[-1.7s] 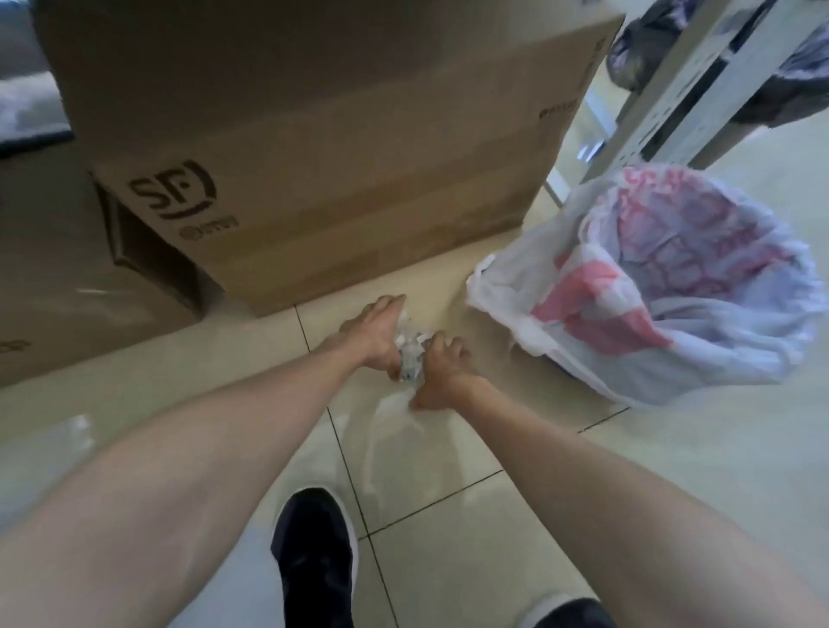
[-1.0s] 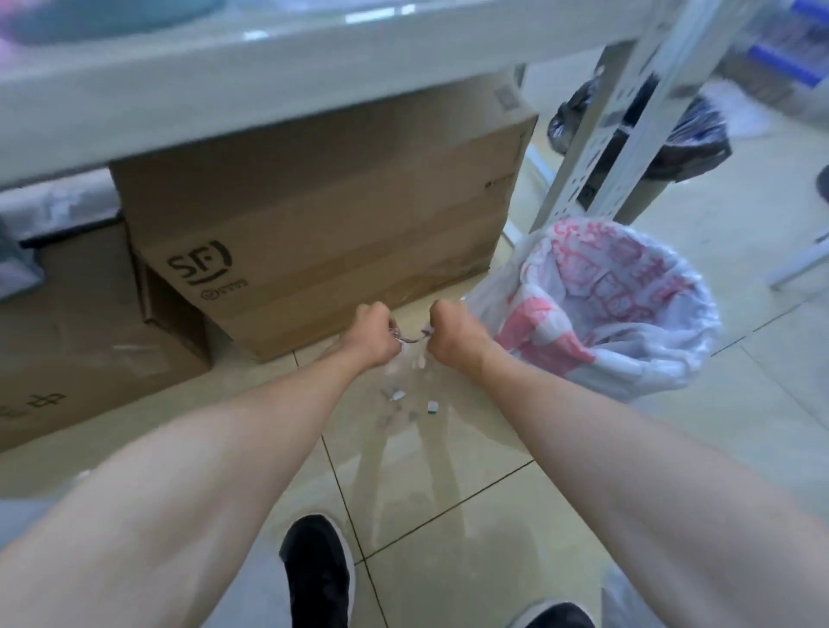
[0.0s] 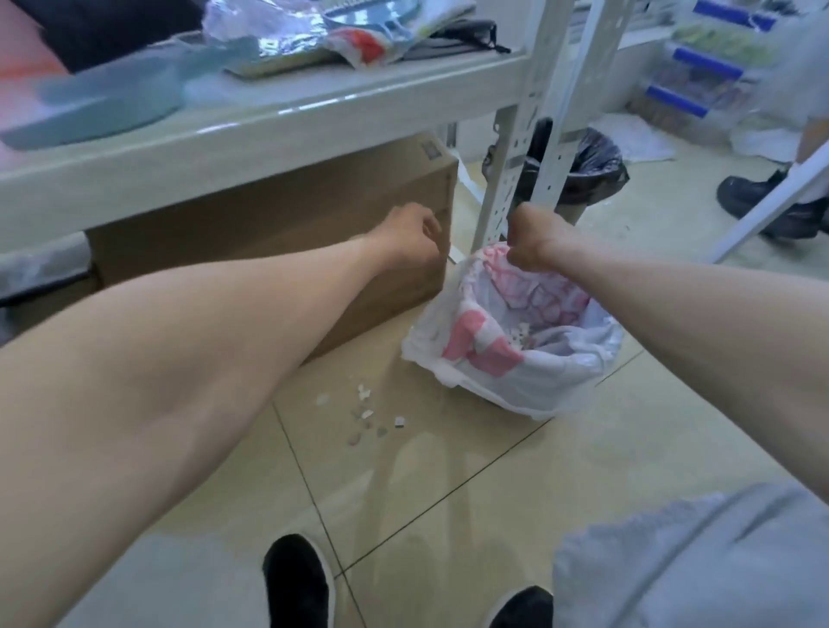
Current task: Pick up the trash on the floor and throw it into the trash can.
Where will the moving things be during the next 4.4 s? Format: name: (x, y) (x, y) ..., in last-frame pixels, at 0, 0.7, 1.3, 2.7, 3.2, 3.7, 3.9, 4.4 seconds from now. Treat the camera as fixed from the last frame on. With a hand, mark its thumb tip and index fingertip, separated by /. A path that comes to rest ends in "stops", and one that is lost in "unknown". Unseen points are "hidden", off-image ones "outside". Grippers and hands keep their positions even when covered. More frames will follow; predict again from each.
left hand: (436, 255)/(437, 233) (328, 419)/(332, 397) (356, 434)/(339, 394) (485, 280)/(486, 278) (363, 283)/(378, 281) (324, 407)/(335, 378) (341, 388)/(349, 368) (334, 399)/(343, 397)
right hand: (513, 250)/(516, 246) (364, 420)/(376, 409) (361, 420)/(355, 386) (547, 276)/(562, 272) (442, 280)/(437, 279) (366, 452)/(363, 436) (372, 435)/(365, 434) (389, 403)/(386, 402)

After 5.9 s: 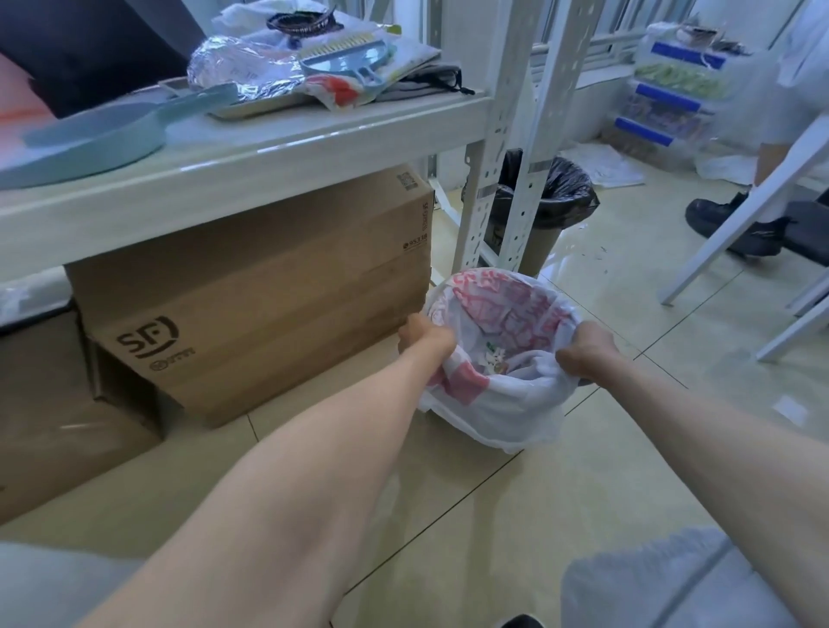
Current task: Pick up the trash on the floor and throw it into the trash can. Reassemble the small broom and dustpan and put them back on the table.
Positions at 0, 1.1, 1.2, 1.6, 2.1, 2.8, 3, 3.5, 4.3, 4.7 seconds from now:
trash can with white and red liner: (500, 356) (447, 346) stops
small blue dustpan: (91, 145) (91, 145) (91, 145) (91, 145) (91, 145) (81, 142) (82, 150) (91, 162) outside outside
small blue broom with yellow bristles: (345, 58) (345, 58) (345, 58) (345, 58) (345, 58) (343, 53) (341, 56) (348, 65) outside outside
left hand: (447, 326)/(422, 328) (365, 292)/(351, 283) (357, 279)/(344, 267) (272, 124)/(281, 120) outside/(205, 53) (176, 69)/(178, 63) (157, 95)/(169, 79) (164, 133)/(190, 148) (262, 100)/(261, 76) (287, 87)/(290, 71)
right hand: (564, 353)/(569, 350) (506, 292)/(507, 288) (487, 270)/(492, 267) (489, 88)/(491, 69) (425, 25)/(426, 8) (338, 59)/(359, 44) (345, 61)/(359, 44) (368, 49)/(377, 30) (320, 53)/(337, 43) (316, 57)/(320, 44)

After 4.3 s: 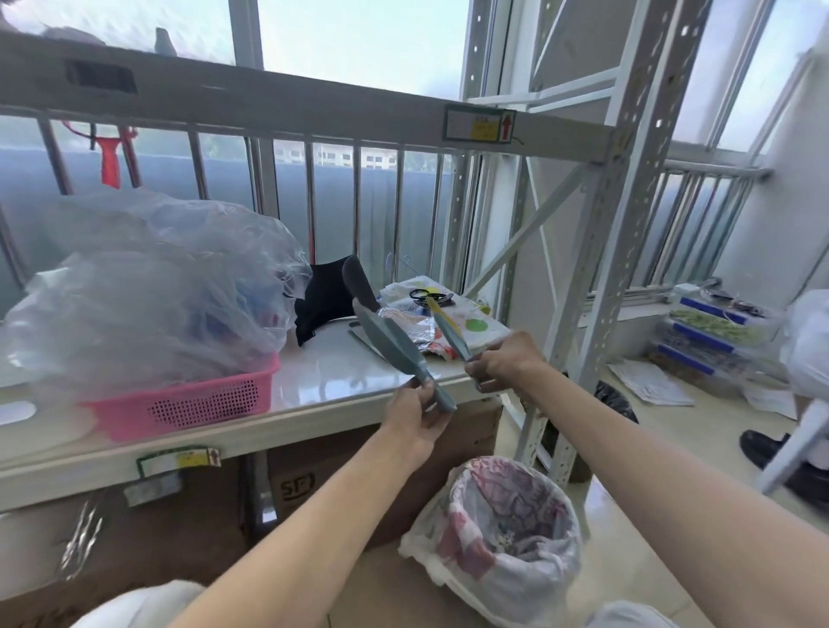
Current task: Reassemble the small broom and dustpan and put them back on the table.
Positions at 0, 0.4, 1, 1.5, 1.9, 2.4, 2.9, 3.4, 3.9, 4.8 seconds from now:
small blue dustpan: (391, 342) (421, 331) (409, 327) (411, 337) (383, 346) (372, 334) (383, 341) (379, 354) (379, 376) (353, 380)
small blue broom with yellow bristles: (449, 330) (447, 326) (425, 331) (420, 329) (396, 342) (376, 326) (391, 335) (384, 348) (382, 373) (362, 378)
left hand: (434, 388)/(437, 379) (452, 392)/(453, 384) (446, 386)/(451, 376) (444, 392)/(454, 383) (422, 396)/(428, 366) (426, 390)/(427, 364) (437, 383)/(434, 368) (434, 391)/(431, 381) (379, 389)/(378, 389) (367, 395)/(352, 351)
right hand: (466, 374)/(473, 368) (467, 384)/(468, 375) (447, 372)/(446, 369) (447, 368)/(439, 351) (460, 346)/(461, 364) (441, 380)/(451, 385) (442, 389)/(454, 395) (457, 388)/(468, 393) (461, 382)/(462, 373) (395, 369)/(394, 359)

